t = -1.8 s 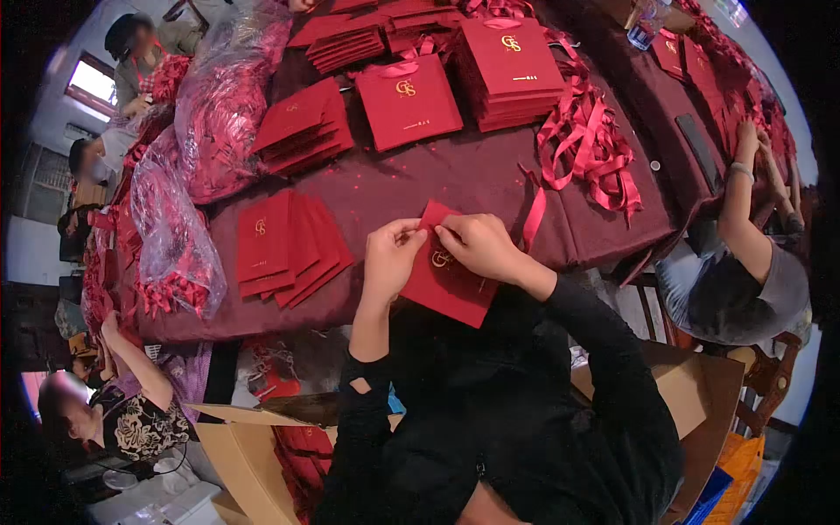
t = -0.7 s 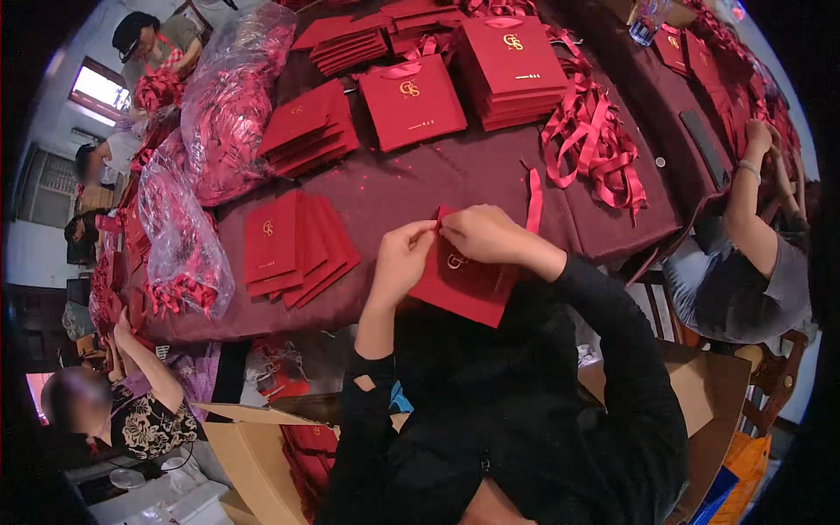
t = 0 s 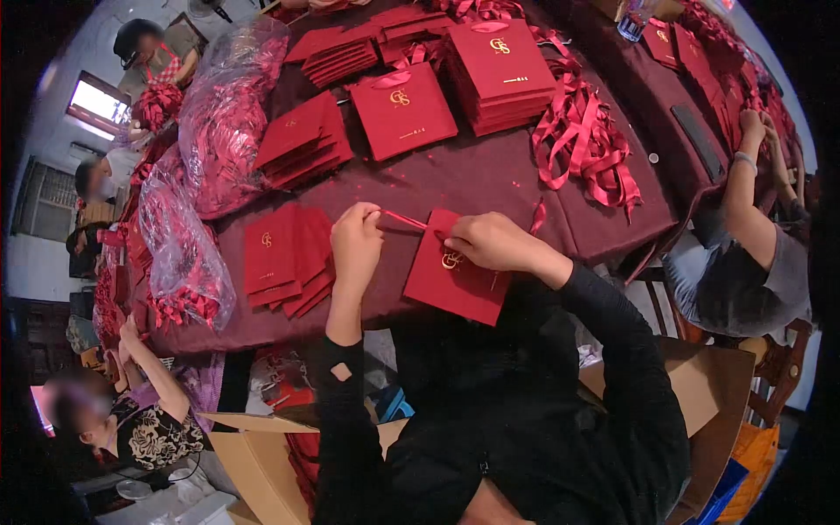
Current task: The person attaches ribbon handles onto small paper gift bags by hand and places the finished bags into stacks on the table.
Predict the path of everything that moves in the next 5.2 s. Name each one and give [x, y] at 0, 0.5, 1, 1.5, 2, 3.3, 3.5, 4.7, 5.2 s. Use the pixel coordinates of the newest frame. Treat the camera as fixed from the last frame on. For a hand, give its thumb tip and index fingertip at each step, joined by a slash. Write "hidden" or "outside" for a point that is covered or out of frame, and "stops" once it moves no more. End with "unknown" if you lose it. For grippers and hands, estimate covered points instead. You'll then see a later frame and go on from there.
red satin ribbon: [486, 236] [485, 240] [488, 243] [472, 235] [466, 238] [441, 248] [438, 243] [431, 247] [433, 250]
left hand: [375, 216]/[379, 214] [398, 259]/[382, 240] [433, 281]/[405, 266] [413, 277]/[409, 268] [415, 279]/[413, 270] [355, 277]/[355, 272] [354, 271]/[349, 251] [374, 209]/[373, 207] [379, 250]/[387, 237]
right hand: [448, 245]/[459, 241] [448, 248]/[457, 246] [566, 276]/[568, 278] [446, 272]/[444, 269] [436, 284]/[441, 278] [436, 260]/[444, 273] [441, 247]/[464, 239] [448, 274]/[429, 257] [452, 316]/[449, 269]

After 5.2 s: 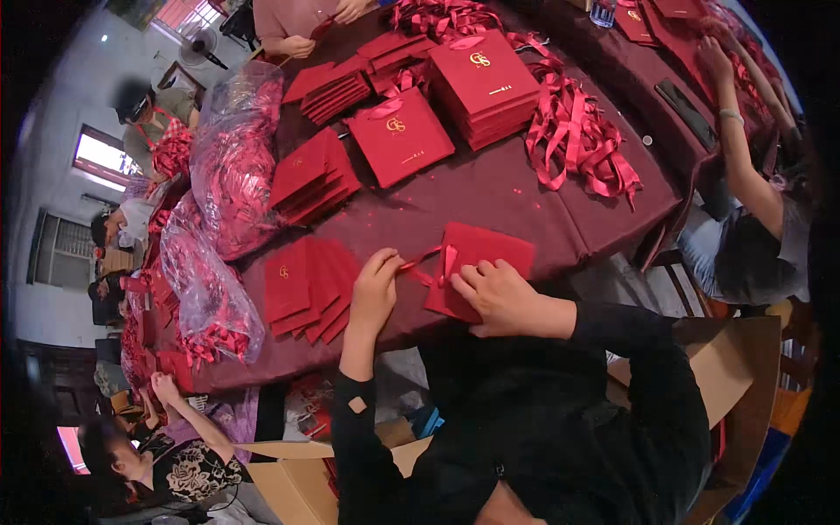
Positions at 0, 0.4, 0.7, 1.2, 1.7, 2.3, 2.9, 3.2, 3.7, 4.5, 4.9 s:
red paper gift bag with gold logo: [480, 272] [445, 253] [445, 259] [445, 266] [452, 280] [450, 285] [453, 289] [453, 290] [459, 291] [459, 294] [457, 286]
red satin ribbon: [446, 265] [364, 223] [393, 210] [380, 237] [374, 249] [381, 256] [389, 251] [391, 253] [392, 256] [394, 257] [387, 249]
red satin ribbon: hidden hidden [546, 154] [538, 174] [515, 207] [489, 176] [503, 221] [504, 219] [507, 217] [504, 218] [512, 236]
left hand: [395, 272]/[401, 259] [314, 273]/[281, 273] [438, 245]/[416, 226] [441, 251]/[400, 232] [419, 257]/[409, 241] [407, 260]/[409, 260] [418, 264]/[419, 258] [419, 264]/[420, 257] [420, 266]/[421, 257] [420, 270]/[424, 256] [412, 260]/[414, 253]
right hand: [472, 326]/[462, 281] [468, 240]/[469, 221] [549, 115]/[560, 116] [540, 185]/[544, 180] [503, 173]/[505, 178] [520, 224]/[509, 218] [437, 261]/[434, 253] [441, 249]/[444, 249] [436, 263]/[440, 258] [442, 266]/[439, 248] [445, 274]/[440, 256]

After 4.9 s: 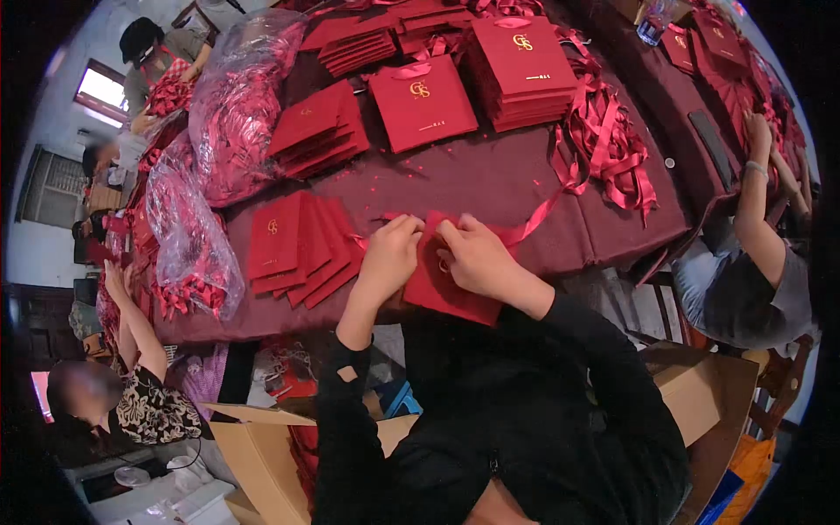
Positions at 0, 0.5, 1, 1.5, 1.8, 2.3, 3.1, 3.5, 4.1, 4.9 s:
red satin ribbon: [391, 218] [387, 260] [383, 250] [388, 228] [388, 226] [384, 239] [387, 238] [386, 239] [394, 235] [375, 234]
red satin ribbon: [525, 228] [464, 233] [483, 231] [484, 249] [477, 236] [454, 231] [453, 231] [448, 242] [432, 246] [418, 232]
left hand: [416, 234]/[419, 227] [355, 214]/[357, 210] [435, 287]/[410, 267] [432, 272]/[399, 249] [431, 273]/[407, 253] [411, 270]/[407, 261] [411, 274]/[409, 266] [407, 273]/[410, 262] [365, 259]/[365, 254] [305, 204]/[298, 186]
right hand: [448, 254]/[446, 235] [455, 254]/[449, 234] [457, 247]/[447, 223] [555, 311]/[551, 302] [471, 266]/[459, 257] [433, 270]/[434, 262] [427, 268]/[442, 268] [427, 271]/[430, 264] [426, 282]/[443, 267] [491, 289]/[460, 261]

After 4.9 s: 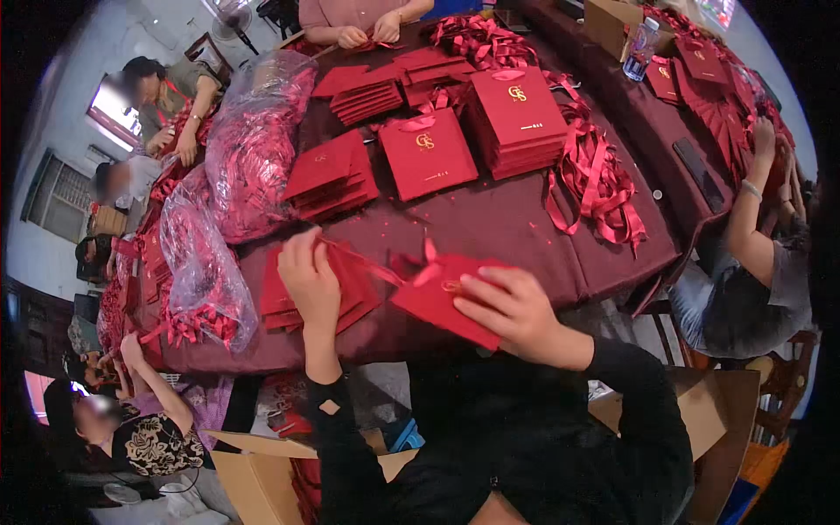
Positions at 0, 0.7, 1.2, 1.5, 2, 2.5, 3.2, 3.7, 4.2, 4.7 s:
red paper gift bag with gold logo: [459, 299] [430, 149] stops
red paper gift bag with gold logo: [286, 281] [286, 281] [286, 281] [286, 281] [286, 281] [289, 277] [445, 288] [447, 291] [455, 293] [456, 304]
red satin ribbon: [387, 274] [418, 121] stops
red satin ribbon: hidden hidden hidden hidden hidden hidden hidden [547, 204] [550, 207] [529, 231]
left hand: [322, 245]/[317, 229] [405, 180]/[385, 168] [406, 180]/[388, 164] [377, 174]/[394, 167] [381, 169]/[399, 166] [322, 297]/[290, 291] [446, 266]/[415, 249] [442, 265]/[418, 251] [441, 269]/[418, 258] [422, 276]/[418, 267]
right hand: [491, 323]/[463, 298] [451, 168]/[437, 186] [457, 178]/[440, 194] [451, 178]/[432, 193] [443, 178]/[425, 195] [432, 186]/[426, 207] [459, 267]/[459, 236] [556, 225]/[561, 220] [512, 219]/[520, 211] [450, 274]/[451, 272]

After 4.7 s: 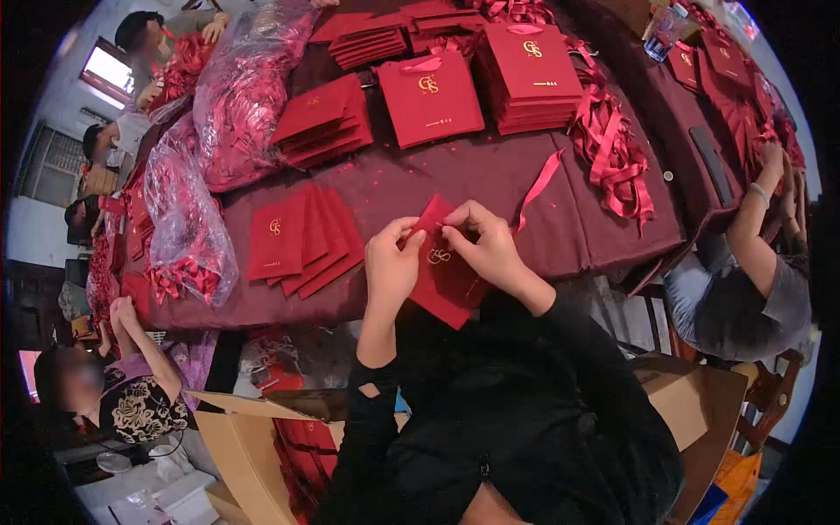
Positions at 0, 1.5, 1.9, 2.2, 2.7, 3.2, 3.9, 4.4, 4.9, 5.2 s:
red paper gift bag with gold logo: [450, 262] [468, 269] [473, 269] [471, 269] [473, 266] [472, 265] [470, 241] stops
red satin ribbon: [535, 190] [526, 199] [525, 198] [525, 211] [488, 231] [480, 234] [500, 221] [464, 222] [453, 259] [471, 228]
left hand: [416, 230]/[411, 220] [424, 242]/[435, 232] [429, 239]/[432, 230] [427, 241]/[426, 235] [385, 221]/[380, 218] [378, 218]/[376, 209] [436, 254]/[412, 240] [418, 255]/[414, 249] [417, 253]/[416, 249] [425, 257]/[421, 252]
right hand: [446, 228]/[448, 227] [446, 233]/[444, 228] [450, 238]/[448, 232] [448, 244]/[453, 235] [445, 242]/[456, 235] [445, 241]/[462, 238] [575, 254]/[573, 263] [507, 239]/[497, 253] [476, 361]/[475, 362] [480, 272]/[469, 267]

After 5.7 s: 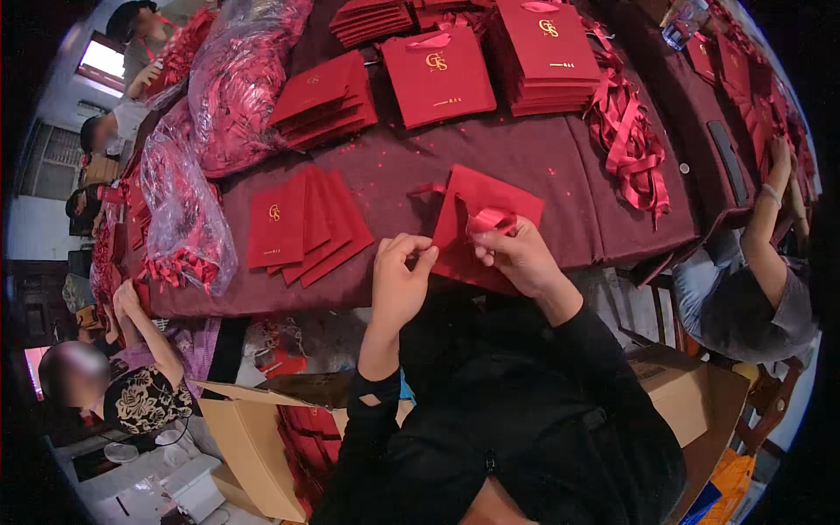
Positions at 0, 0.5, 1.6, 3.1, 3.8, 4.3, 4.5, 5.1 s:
red paper gift bag with gold logo: [487, 230] [487, 228] [491, 229] [494, 245] [480, 225] [477, 237] [475, 243] [478, 248]
red satin ribbon: [483, 218] [465, 228] [462, 228] [423, 252] [436, 153] [415, 168] [416, 173] [419, 176]
red satin ribbon: hidden hidden hidden hidden [623, 124] [560, 193] stops
left hand: [433, 251]/[428, 246] [435, 253]/[430, 245] [375, 254]/[373, 251] [454, 346]/[453, 341] [479, 202]/[451, 174] [467, 207]/[443, 186] [450, 209]/[437, 197] [448, 207]/[442, 200]
right hand: [480, 237]/[473, 232] [453, 250]/[451, 244] [468, 238]/[485, 227] [476, 281]/[477, 254] [629, 88]/[643, 99] [519, 152]/[507, 127] [466, 206]/[461, 199] [473, 210]/[477, 205]

